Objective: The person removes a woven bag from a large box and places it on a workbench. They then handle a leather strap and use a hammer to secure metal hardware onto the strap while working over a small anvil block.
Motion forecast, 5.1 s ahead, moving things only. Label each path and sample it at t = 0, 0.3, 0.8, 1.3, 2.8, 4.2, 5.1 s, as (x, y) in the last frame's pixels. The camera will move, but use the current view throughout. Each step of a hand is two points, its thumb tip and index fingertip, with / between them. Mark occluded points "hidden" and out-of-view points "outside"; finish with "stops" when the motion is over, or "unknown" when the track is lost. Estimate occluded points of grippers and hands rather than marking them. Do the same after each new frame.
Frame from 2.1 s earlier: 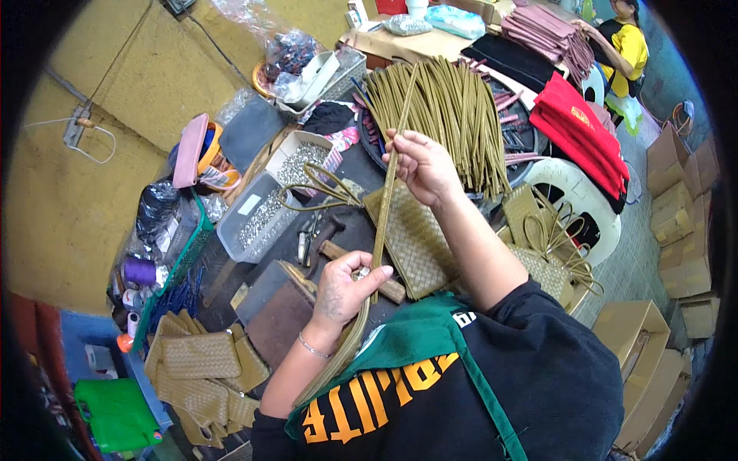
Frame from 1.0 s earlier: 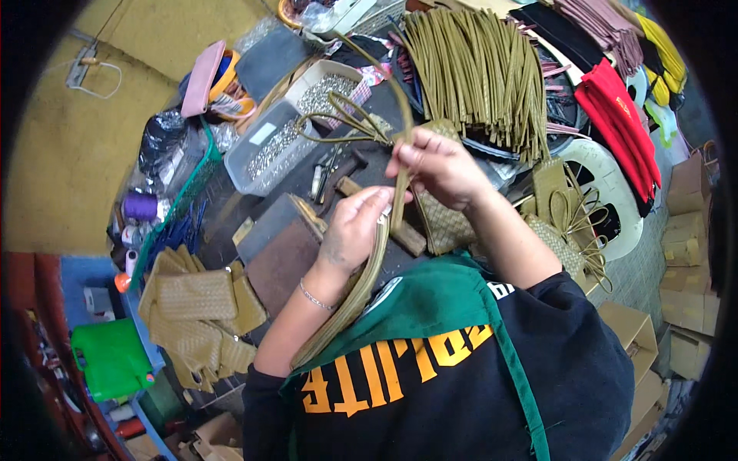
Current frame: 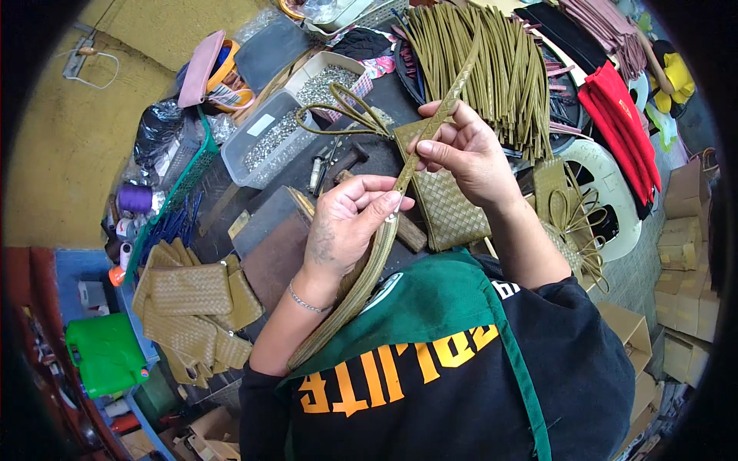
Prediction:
olive woven zip pouch: (355, 294) (355, 294) (329, 293) (317, 313) (318, 312) (295, 366) (295, 364)
olive leather strap: (438, 118) (438, 107) (310, 115) (284, 139) (325, 160) (469, 228) (478, 228)
left hand: (396, 197)/(396, 180) (392, 194)/(397, 182) (326, 193)/(331, 177) (303, 194)/(309, 184) (319, 211)/(317, 200) (334, 286)/(326, 278) (328, 284)/(318, 277)
right hand: (424, 144)/(420, 109) (423, 139)/(417, 102) (329, 59)/(331, 60) (360, 88)/(363, 82) (332, 188)/(306, 146) (355, 257)/(359, 240) (354, 256)/(354, 238)

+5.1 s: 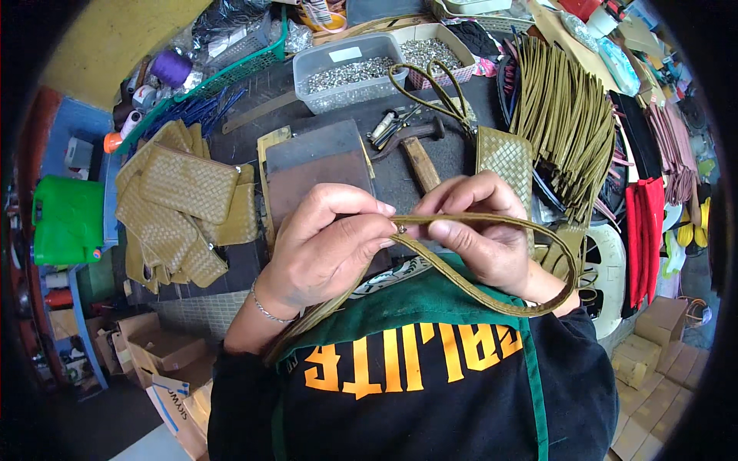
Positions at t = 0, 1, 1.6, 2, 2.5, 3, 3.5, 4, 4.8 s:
olive woven zip pouch: (314, 316) (331, 298) (340, 311) hidden hidden hidden hidden hidden (329, 307)
olive leather strap: (567, 254) (600, 213) (613, 215) (596, 254) (588, 264) (586, 293) (592, 298) (543, 223) (509, 71)
small silver rivet post: (401, 229) hidden hidden (410, 248) (409, 243) hidden hidden hidden hidden
left hand: (387, 240)/(390, 229) (394, 222)/(393, 204) (402, 243)/(393, 226) (387, 261)/(397, 248) (389, 261)/(392, 241) (391, 262)/(394, 238) (388, 251)/(396, 232) (381, 237)/(378, 225) (364, 218)/(357, 208)
right hand: (440, 224)/(450, 208) (413, 215)/(410, 199) (418, 233)/(410, 220) (450, 211)/(443, 193) (437, 234)/(439, 219) (437, 247)/(439, 236) (425, 253)/(429, 222) (431, 241)/(414, 160) (386, 191)/(380, 160)

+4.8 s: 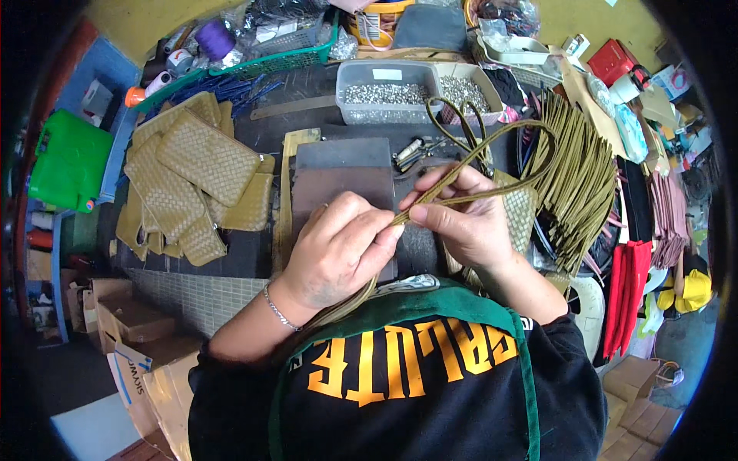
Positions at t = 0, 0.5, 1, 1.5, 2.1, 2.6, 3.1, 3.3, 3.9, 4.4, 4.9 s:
olive woven zip pouch: (344, 307) (359, 279) (373, 251) (387, 224) (386, 231) hidden hidden hidden (343, 301) (346, 304) (357, 276)
olive leather strap: (544, 133) (559, 199) (561, 194) (563, 280) (550, 317) (584, 215) (559, 156) (536, 147) (515, 146) (541, 141) (521, 116)
left hand: (393, 230)/(390, 220) (399, 260)/(399, 243) (399, 270)/(404, 248) (404, 272)/(410, 257) (400, 282)/(409, 264) (415, 270)/(405, 218) (421, 256)/(419, 213) (415, 247)/(415, 215) (401, 223)/(397, 231) (398, 225)/(401, 196) (383, 210)/(386, 194)
right hand: (420, 210)/(420, 182) (403, 94)/(403, 87) (400, 94)/(404, 93) (427, 250)/(420, 244) (431, 273)/(419, 263) (428, 252)/(428, 240) (415, 239)/(412, 231) (427, 232)/(417, 221) (436, 211)/(455, 188) (436, 195)/(456, 170) (424, 188)/(438, 136)

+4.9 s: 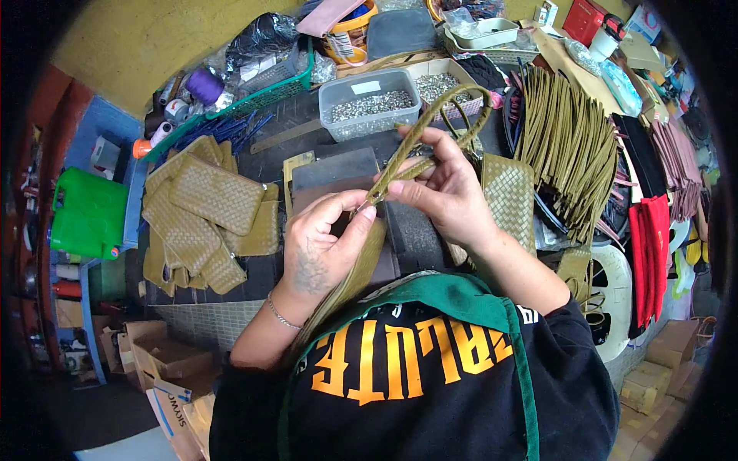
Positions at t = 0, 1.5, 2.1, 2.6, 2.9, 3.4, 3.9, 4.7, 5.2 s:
olive woven zip pouch: (352, 277) (357, 278) (358, 281) (360, 279) (363, 276) (352, 274) (514, 219) (509, 220) (510, 212)
olive leather strap: (475, 92) (508, 121) (511, 121) (516, 106) (529, 123) (499, 110) (548, 54) (449, 120) (449, 120)
olive woven zip pouch: (217, 194) (217, 194) (217, 194) (217, 194) (217, 194) (217, 194) (217, 194) (222, 191) (334, 129)
small silver rivet cap: hidden (376, 202) (379, 208) (374, 212) (372, 215) (367, 220) hidden hidden hidden
left hand: (366, 212)/(367, 197) (366, 217)/(362, 203) (367, 221)/(358, 192) (368, 223)/(366, 210) (366, 225)/(368, 217) (358, 227)/(368, 219) (502, 138)/(509, 141) (211, 193)/(196, 205) (294, 108)/(297, 100)
right hand: (396, 184)/(402, 133) (379, 216)/(371, 190) (391, 199)/(386, 169) (390, 201)/(390, 172) (384, 210)/(386, 178) (377, 253)/(361, 204) (540, 163)/(543, 144) (497, 186)/(499, 162) (385, 191)/(388, 158)

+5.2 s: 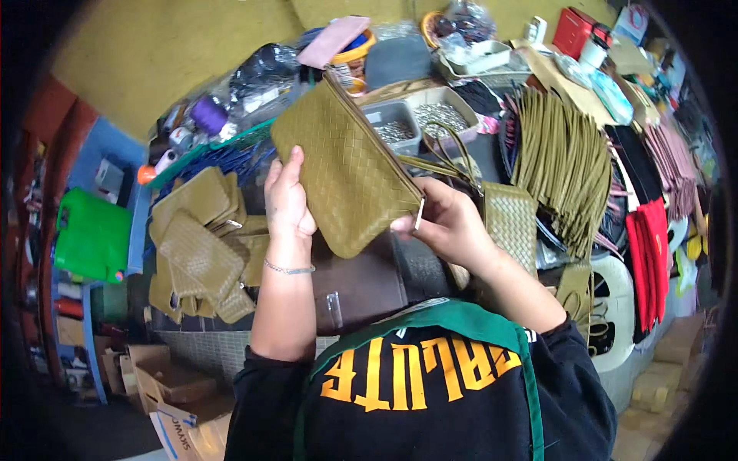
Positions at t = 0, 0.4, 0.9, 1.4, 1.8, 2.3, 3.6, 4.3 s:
olive woven zip pouch: (344, 167) (386, 170) (416, 206) (458, 245) (432, 303) (409, 444) outside (351, 414)
left hand: (304, 146)/(307, 137) (400, 247)/(389, 191) (403, 218)/(398, 197) (419, 304)/(403, 275) (371, 394)/(364, 370) (458, 447)/(496, 371) outside (363, 354)/(380, 327)
right hand: (394, 227)/(395, 194) (401, 216)/(397, 218) (421, 194)/(433, 197) (482, 172)/(482, 182) (478, 198)/(477, 202) (554, 390)/(552, 376) (400, 436)/(393, 438) (410, 354)/(412, 348)

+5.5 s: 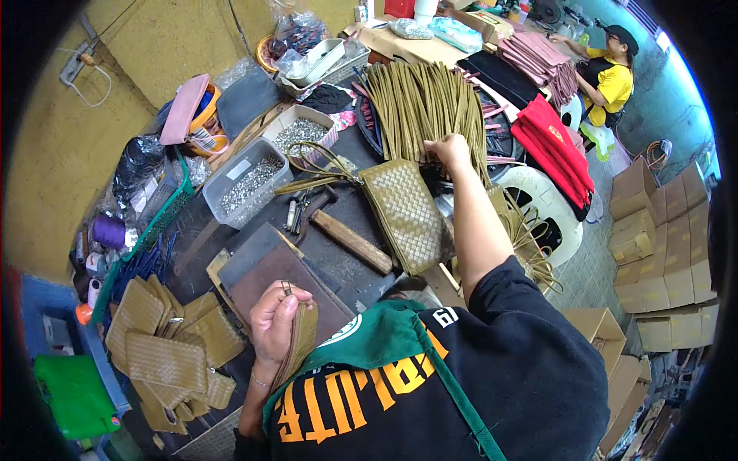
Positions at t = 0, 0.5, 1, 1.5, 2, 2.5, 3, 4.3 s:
olive woven zip pouch: (300, 340) (307, 341) (300, 351) (298, 346) (292, 352) (288, 347) stops
olive leather strap: (431, 133) (347, 212) (348, 193) (355, 182) (365, 192) (360, 188) (354, 192) (370, 186)
left hand: (291, 298)/(306, 302) (309, 287)/(313, 264) (296, 291)/(309, 291) (290, 290)/(300, 284) (290, 302)/(284, 284) unknown
right hand: (424, 145)/(438, 147) (318, 256)/(315, 255) (365, 148)/(350, 163) (370, 145)/(358, 150) (387, 173)/(363, 144) (381, 173)/(355, 146) (427, 126)/(406, 130) (440, 115)/(436, 111)

